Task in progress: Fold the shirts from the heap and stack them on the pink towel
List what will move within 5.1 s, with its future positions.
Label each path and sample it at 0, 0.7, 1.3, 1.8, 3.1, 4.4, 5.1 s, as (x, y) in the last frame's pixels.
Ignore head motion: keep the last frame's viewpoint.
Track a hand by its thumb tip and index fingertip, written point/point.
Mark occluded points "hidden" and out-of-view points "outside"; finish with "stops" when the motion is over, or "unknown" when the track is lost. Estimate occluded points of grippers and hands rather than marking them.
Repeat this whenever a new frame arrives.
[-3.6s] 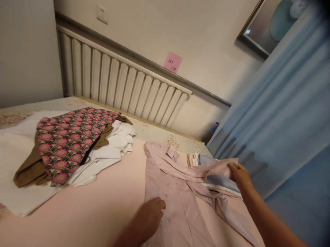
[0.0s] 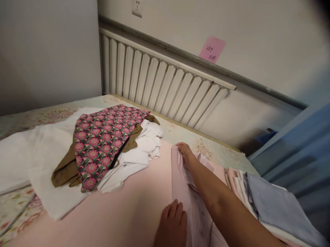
pale pink long-sleeved shirt: (201, 209) (199, 208) (198, 209) (195, 212) (221, 234) outside outside
left hand: (185, 224)/(187, 212) (185, 225)/(187, 211) (185, 227)/(188, 212) (185, 228)/(188, 212) (186, 242)/(189, 223) outside/(192, 229) outside/(192, 229)
right hand: (176, 143)/(177, 142) (177, 146)/(175, 145) (178, 148)/(175, 148) (166, 157)/(169, 150) outside outside outside

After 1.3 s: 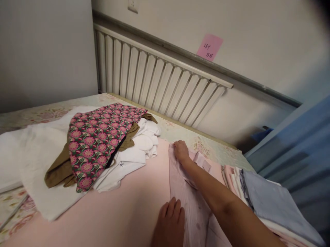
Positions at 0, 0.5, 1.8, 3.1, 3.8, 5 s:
pale pink long-sleeved shirt: (196, 206) (193, 209) (217, 230) outside outside outside
left hand: (182, 224)/(185, 209) (183, 225)/(185, 209) (183, 239)/(187, 220) outside/(189, 226) outside/(189, 225) (216, 195)/(219, 195)
right hand: (176, 146)/(173, 146) (163, 156)/(167, 149) outside outside outside outside

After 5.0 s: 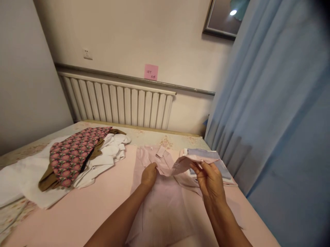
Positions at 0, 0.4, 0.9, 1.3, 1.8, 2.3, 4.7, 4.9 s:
pale pink long-sleeved shirt: (163, 188) (161, 188) (159, 186) (153, 178) (152, 183) (158, 185) (158, 192) (159, 191)
left hand: (154, 169)/(158, 169) (148, 181)/(152, 182) (144, 190)/(150, 187) (132, 186)/(135, 182) (127, 191)/(129, 188) (126, 200)/(127, 196) (159, 208)/(158, 202) (158, 193)/(159, 188)
right hand: (201, 161)/(202, 157) (191, 185)/(189, 177) (176, 185)/(174, 177) (159, 153)/(159, 152) (156, 168)/(157, 167) (204, 200)/(203, 199) (176, 240)/(170, 227) (193, 217)/(192, 208)

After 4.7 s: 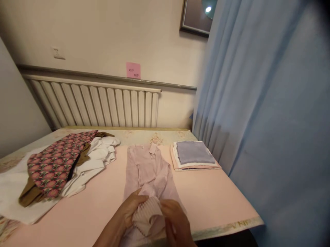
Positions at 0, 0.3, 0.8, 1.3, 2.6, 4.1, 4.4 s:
pale pink long-sleeved shirt: (150, 184) (151, 184) (148, 181) (142, 183) (143, 191) (142, 180) (142, 180)
left hand: (151, 197)/(151, 193) (149, 184)/(150, 180) (131, 129)/(135, 127) (107, 147)/(105, 144) (117, 238)/(121, 228) (143, 197)/(155, 187) (149, 197)/(154, 190)
right hand: (167, 219)/(162, 209) (184, 201)/(183, 193) (180, 201)/(178, 204) (148, 227)/(145, 223) (170, 226)/(164, 225) (153, 206)/(150, 189) (156, 198)/(152, 191)

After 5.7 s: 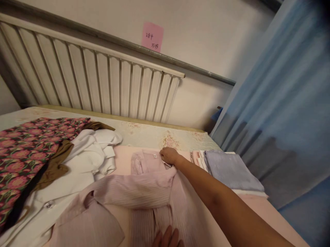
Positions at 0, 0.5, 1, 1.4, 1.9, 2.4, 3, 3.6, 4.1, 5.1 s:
right hand: (163, 156)/(161, 156) (168, 162)/(161, 161) (162, 161)/(155, 159) (171, 152)/(167, 149) (176, 159)/(177, 158) (165, 152)/(166, 150) (176, 163)/(172, 161) (167, 175)/(165, 167) stops

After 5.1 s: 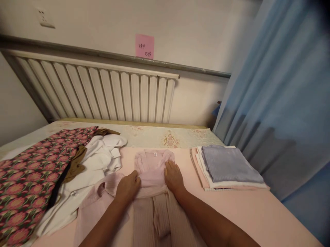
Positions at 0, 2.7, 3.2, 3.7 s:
pale pink long-sleeved shirt: (156, 199) (158, 206) (160, 213) hidden
right hand: (166, 169)/(166, 163) (167, 170)/(166, 164) (164, 169)/(163, 164) outside

